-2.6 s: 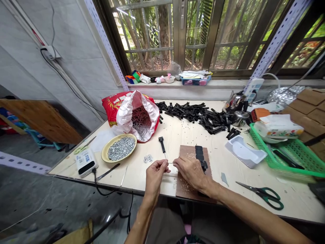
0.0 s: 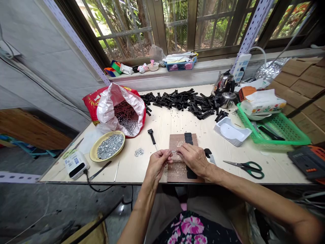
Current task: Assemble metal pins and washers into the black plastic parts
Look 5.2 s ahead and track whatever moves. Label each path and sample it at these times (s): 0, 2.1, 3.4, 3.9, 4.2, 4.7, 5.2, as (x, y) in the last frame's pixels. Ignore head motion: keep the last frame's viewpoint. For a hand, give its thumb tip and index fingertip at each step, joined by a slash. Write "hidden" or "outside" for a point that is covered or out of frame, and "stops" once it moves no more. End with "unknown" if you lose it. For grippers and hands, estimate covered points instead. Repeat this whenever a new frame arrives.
black plastic part with metal pin: (152, 138) (152, 138) (152, 138) (152, 138) (153, 142) (155, 150) (157, 154)
left hand: (171, 151)/(170, 153) (172, 156)/(173, 151) (171, 159)/(174, 154) (130, 160)/(132, 157) (133, 160)/(136, 158) (136, 162)/(140, 162) (138, 158)/(141, 160)

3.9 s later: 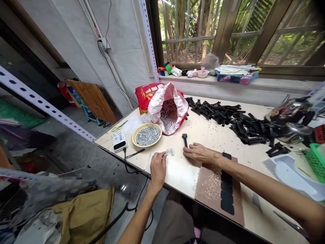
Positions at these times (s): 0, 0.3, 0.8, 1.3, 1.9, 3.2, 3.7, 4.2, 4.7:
black plastic part with metal pin: (185, 141) (187, 145) (192, 155) (192, 160) (190, 159) (198, 163) (198, 163) (234, 161) (263, 168)
left hand: (166, 155)/(167, 152) (165, 155)/(168, 154) (169, 159)/(171, 159) (174, 155)/(175, 159) (186, 158)/(184, 156) (196, 161)/(195, 160) (198, 162)/(196, 161) (210, 170)/(206, 161) (216, 175)/(218, 169)
right hand: (189, 153)/(187, 156) (186, 147)/(183, 149) (197, 158)/(191, 156) (196, 164)/(191, 161) (194, 163)/(191, 161) (203, 166)/(201, 164) (204, 166)/(202, 167) (237, 160)/(233, 160) (238, 169)/(233, 172)

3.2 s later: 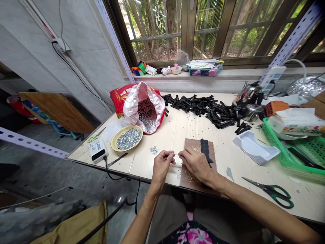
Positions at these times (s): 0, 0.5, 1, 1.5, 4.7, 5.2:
black plastic part with metal pin: (179, 155) (179, 155) (210, 146) (235, 146) hidden hidden
left hand: (174, 154)/(174, 153) (175, 154)/(174, 154) (187, 159)/(184, 152) (194, 162)/(195, 156) unknown
right hand: (181, 157)/(180, 155) (181, 157)/(181, 158) (209, 145)/(207, 146) (211, 152)/(209, 156) unknown

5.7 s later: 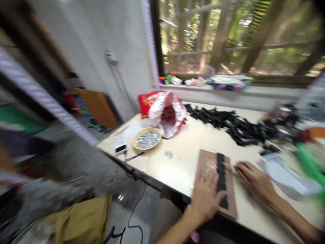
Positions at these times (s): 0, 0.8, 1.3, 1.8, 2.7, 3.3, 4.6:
black plastic part with metal pin: (236, 168) (233, 165) outside hidden hidden hidden hidden
bunch of black plastic parts: hidden hidden hidden hidden (228, 130) (188, 146) (171, 166)
left hand: (228, 197)/(220, 176) (225, 189)/(225, 175) (227, 185)/(221, 170) (217, 183)/(216, 168) (212, 177)/(209, 162) (190, 147)/(196, 147) (179, 162)/(180, 164)
right hand: (240, 171)/(237, 170) (237, 167)/(235, 170) outside outside (231, 134)/(232, 136) (188, 153)/(191, 158) (186, 149)/(187, 133)

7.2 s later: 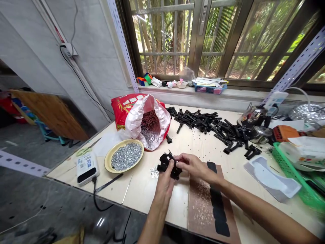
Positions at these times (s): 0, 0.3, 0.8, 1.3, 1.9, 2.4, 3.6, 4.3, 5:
bunch of black plastic parts: (168, 165) (165, 160) (165, 160) (138, 183) (166, 184) (169, 198) hidden (187, 172) (169, 168)
black plastic part: (180, 127) (179, 127) (170, 144) hidden hidden hidden hidden hidden hidden
black plastic part: (169, 139) (169, 139) (169, 139) (169, 139) (169, 139) (169, 139) (175, 141) (201, 169) (193, 165)
left hand: (174, 159)/(173, 156) (171, 155)/(168, 150) (168, 154)/(169, 152) (152, 178)/(148, 172) (178, 183)/(174, 173) (179, 197)/(175, 185) unknown
right hand: (178, 162)/(174, 160) (176, 129)/(177, 129) (175, 153)/(174, 147) (171, 161)/(168, 164) (180, 191)/(172, 175) (179, 213)/(177, 179) (174, 144)/(172, 142) (205, 160)/(208, 167) (190, 172)/(193, 172)

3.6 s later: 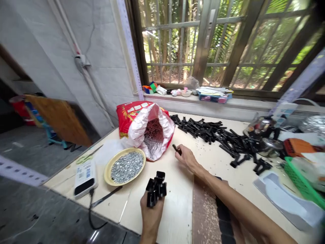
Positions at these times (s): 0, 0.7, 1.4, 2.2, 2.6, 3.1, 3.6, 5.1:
bunch of black plastic parts: hidden (191, 188) (172, 182) (139, 210) (142, 207) (153, 196) (147, 176) (164, 196)
black plastic part: (177, 150) (210, 184) (200, 182) hidden hidden hidden hidden hidden
few thin metal pins: hidden hidden hidden hidden hidden hidden (160, 151) (174, 178)
right hand: (177, 154)/(174, 152) (211, 175)/(215, 183) (196, 189)/(198, 189) (175, 186)/(170, 183) (162, 186)/(161, 187) (165, 205)/(163, 183) (164, 154)/(158, 151) (188, 171)/(191, 162)

